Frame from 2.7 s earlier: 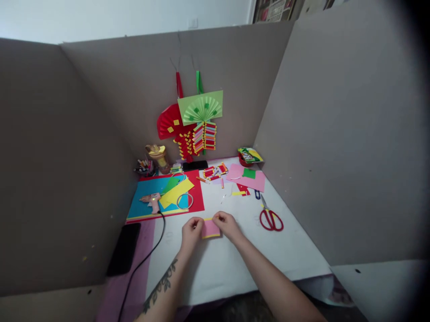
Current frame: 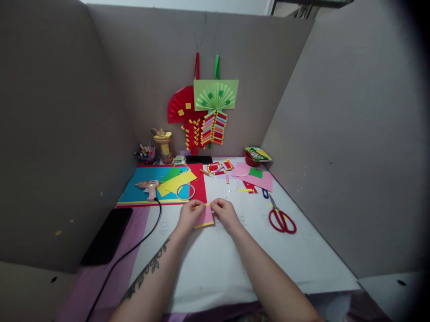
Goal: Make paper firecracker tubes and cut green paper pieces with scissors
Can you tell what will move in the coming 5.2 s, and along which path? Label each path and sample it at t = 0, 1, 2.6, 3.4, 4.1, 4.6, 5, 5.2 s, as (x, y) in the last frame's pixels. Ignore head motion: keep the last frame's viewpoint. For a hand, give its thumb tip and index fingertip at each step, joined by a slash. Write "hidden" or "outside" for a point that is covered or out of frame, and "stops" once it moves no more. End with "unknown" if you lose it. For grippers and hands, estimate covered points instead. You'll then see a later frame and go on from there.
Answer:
pink paper with yellow edge strips: (206, 216) (207, 218) (203, 204) hidden hidden (203, 202) (202, 199) (201, 198)
thin rolling stick: (228, 193) (228, 193) (228, 193) (228, 193) (228, 193) (228, 193) (222, 199) (218, 202)
left hand: (204, 205)/(205, 207) (207, 207)/(207, 208) (195, 195)/(199, 195) unknown
right hand: (211, 205)/(211, 208) (211, 206)/(211, 208) (215, 208)/(209, 208) (193, 202)/(188, 201) unknown

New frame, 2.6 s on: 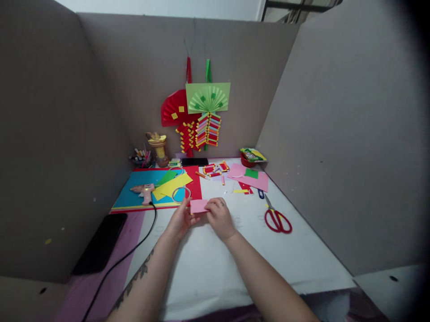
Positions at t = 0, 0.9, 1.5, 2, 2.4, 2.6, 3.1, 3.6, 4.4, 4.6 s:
pink paper with yellow edge strips: (198, 207) hidden hidden (199, 205) (197, 202) (196, 201) (200, 203) (206, 196) (203, 190) (203, 191)
thin rolling stick: (224, 194) (224, 194) (224, 194) (224, 194) (218, 200) (214, 203) (204, 213) (208, 203) (206, 198) (206, 199)
right hand: (210, 210)/(204, 210) (188, 205)/(182, 205) unknown

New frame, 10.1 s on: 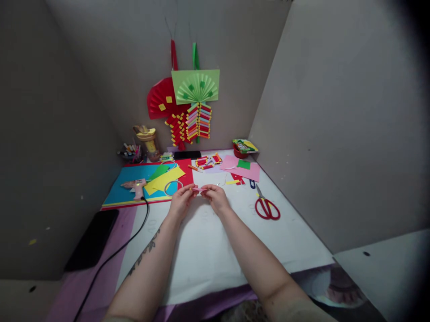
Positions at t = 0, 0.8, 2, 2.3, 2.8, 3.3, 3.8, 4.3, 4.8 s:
thin rolling stick: hidden hidden hidden (204, 188) (205, 189) (204, 191) (203, 190) (220, 179) hidden
right hand: (204, 192)/(203, 188) (204, 190)/(206, 187) (204, 190)/(205, 187) (206, 186)/(207, 185) (207, 189)/(205, 190) (207, 191)/(206, 193) (212, 188)/(212, 190) (217, 182)/(221, 173) (202, 192)/(203, 191)

